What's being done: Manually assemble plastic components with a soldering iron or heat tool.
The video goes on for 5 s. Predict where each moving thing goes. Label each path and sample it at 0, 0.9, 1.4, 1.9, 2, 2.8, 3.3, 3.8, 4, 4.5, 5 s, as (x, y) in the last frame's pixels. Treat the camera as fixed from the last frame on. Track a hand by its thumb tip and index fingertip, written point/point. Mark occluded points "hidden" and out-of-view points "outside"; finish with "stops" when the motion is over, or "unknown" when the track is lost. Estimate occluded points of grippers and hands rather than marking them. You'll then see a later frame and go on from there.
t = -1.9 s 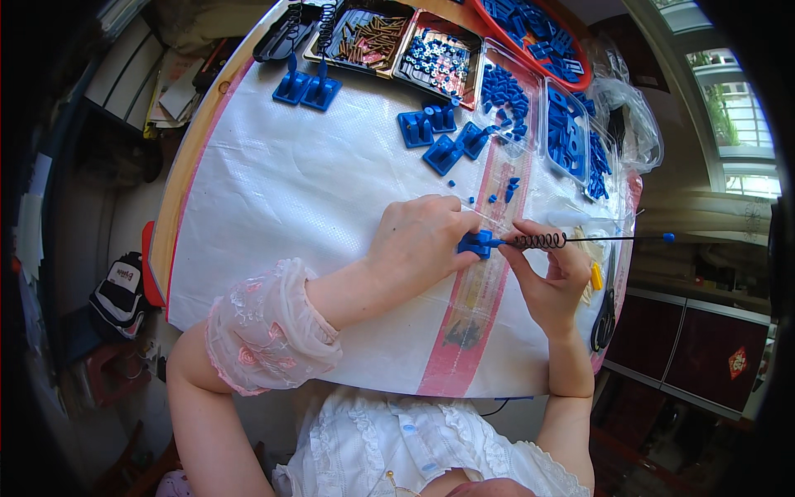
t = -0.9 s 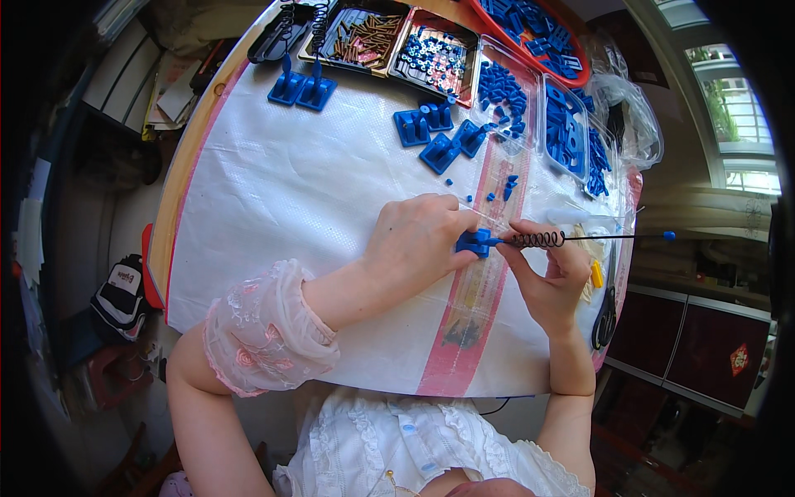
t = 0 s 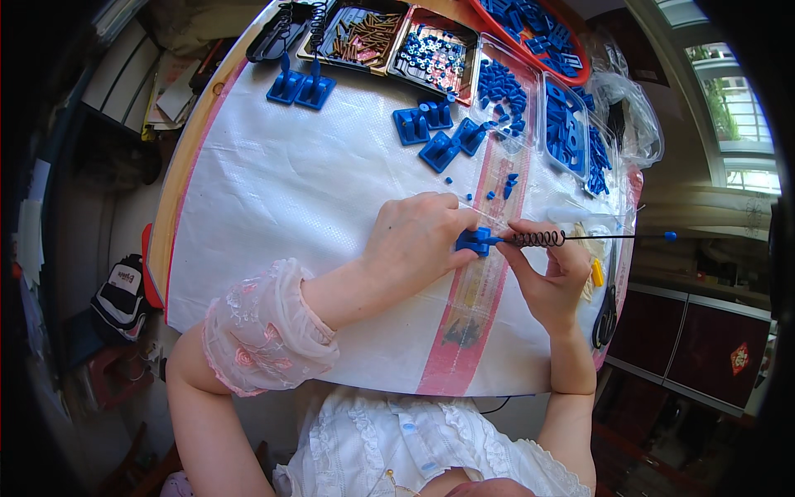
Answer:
black coiled antenna rod with blue tip: (559, 237) (559, 237) (558, 236) (557, 234) (557, 235) (557, 233) (554, 231) (548, 226) (546, 224) (545, 220) (560, 212)
left hand: (468, 251)/(466, 231) (469, 251)/(466, 232) (469, 251)/(465, 232) (467, 251)/(466, 231) (467, 252)/(466, 231) (470, 250)/(466, 232) (471, 250)/(467, 231) (471, 252)/(465, 231) (468, 253)/(464, 231) (465, 251)/(468, 227) (475, 252)/(485, 225)
right hand: (504, 248)/(513, 223) (502, 245)/(511, 226) (502, 246)/(511, 227) (503, 246)/(510, 227) (503, 245)/(510, 227) (504, 243)/(511, 232) (504, 244)/(511, 238) (504, 242)/(509, 236) (504, 242)/(508, 234) (509, 241)/(513, 232) (520, 239)/(525, 232)

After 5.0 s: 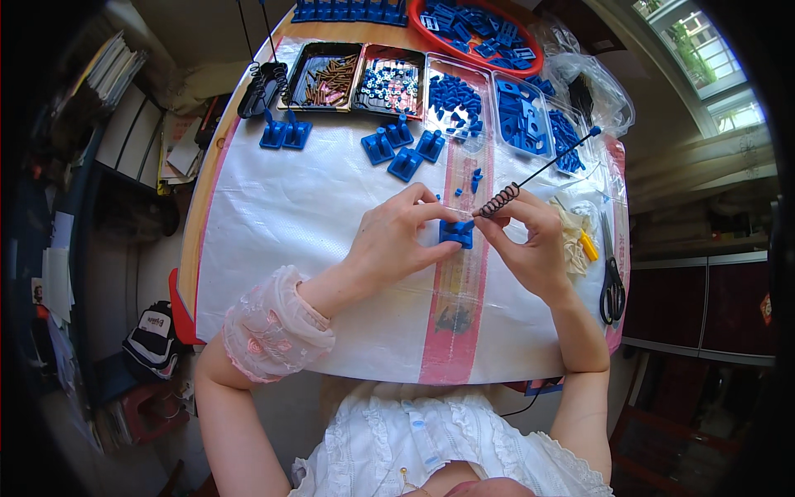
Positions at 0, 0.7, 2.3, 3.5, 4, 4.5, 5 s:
blue plastic antenna base: (457, 232) (470, 238) (469, 253) (453, 228) (447, 231) stops
black coiled antenna rod with blue tip: (514, 190) (548, 172) (551, 169) (556, 182) (552, 195) stops
left hand: (451, 243)/(455, 218) (468, 246)/(477, 221) (460, 228)/(486, 236) (462, 237)/(471, 217) stops
right hand: (483, 222)/(486, 215) (505, 213)/(507, 203) (505, 213)/(504, 209) (495, 217)/(494, 204) (486, 225)/(484, 212) (484, 227)/(481, 212) (480, 229)/(476, 217)

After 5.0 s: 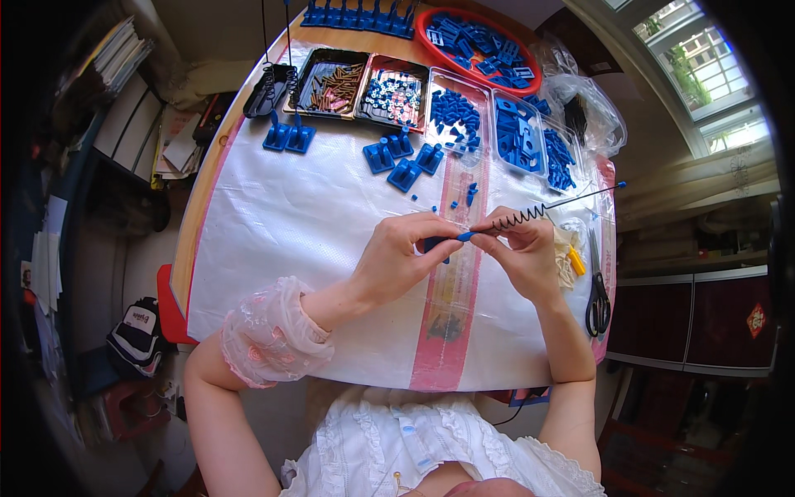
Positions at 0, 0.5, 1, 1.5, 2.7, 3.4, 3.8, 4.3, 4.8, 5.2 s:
blue plastic antenna base: (439, 245) (438, 245) (442, 260) (438, 289) (433, 291) (439, 274) (437, 278) (444, 298) stops
black coiled antenna rod with blue tip: (540, 210) (539, 214) (542, 235) (537, 264) (530, 270) (531, 263) (531, 259) (530, 251) (532, 256) (535, 259)
left hand: (454, 246)/(463, 233) (452, 248)/(460, 237) (456, 263)/(463, 256) (460, 288)/(459, 290) (454, 293)/(454, 292) (463, 290)/(459, 282) (460, 286)/(456, 280) (467, 282)/(462, 299) stops
right hand: (474, 241)/(471, 229) (472, 244)/(470, 231) (477, 260)/(476, 249) (473, 283)/(473, 278) (468, 288)/(468, 283) (474, 276)/(471, 276) (474, 275)/(471, 273) (476, 276)/(470, 276) (476, 279)/(475, 282) (476, 280)/(474, 282)

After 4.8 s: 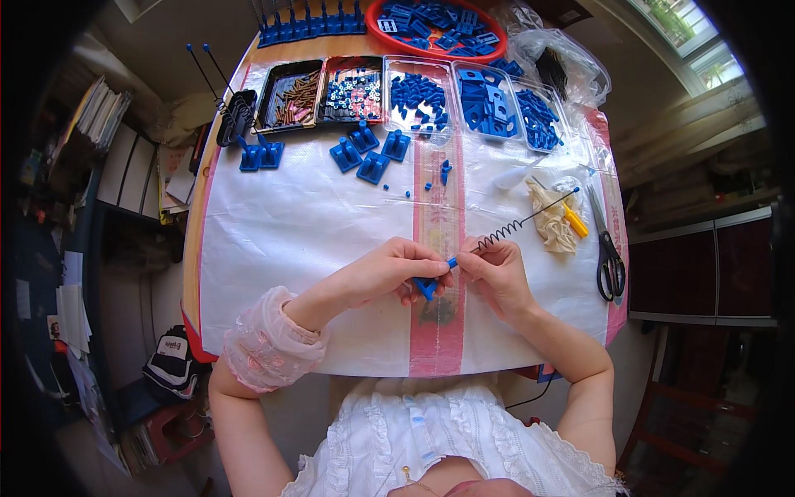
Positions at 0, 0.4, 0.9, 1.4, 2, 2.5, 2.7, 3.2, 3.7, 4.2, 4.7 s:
blue plastic antenna base: (427, 283) (428, 283) (425, 265) stops
black coiled antenna rod with blue tip: (517, 225) (520, 228) (525, 242) stops
left hand: (447, 263)/(448, 284) (445, 265)/(450, 280) (441, 263)/(444, 254) (443, 265)/(443, 257) (442, 265)/(443, 259) (442, 266)/(440, 261) (442, 266)/(441, 261) (444, 270)/(440, 268) stops

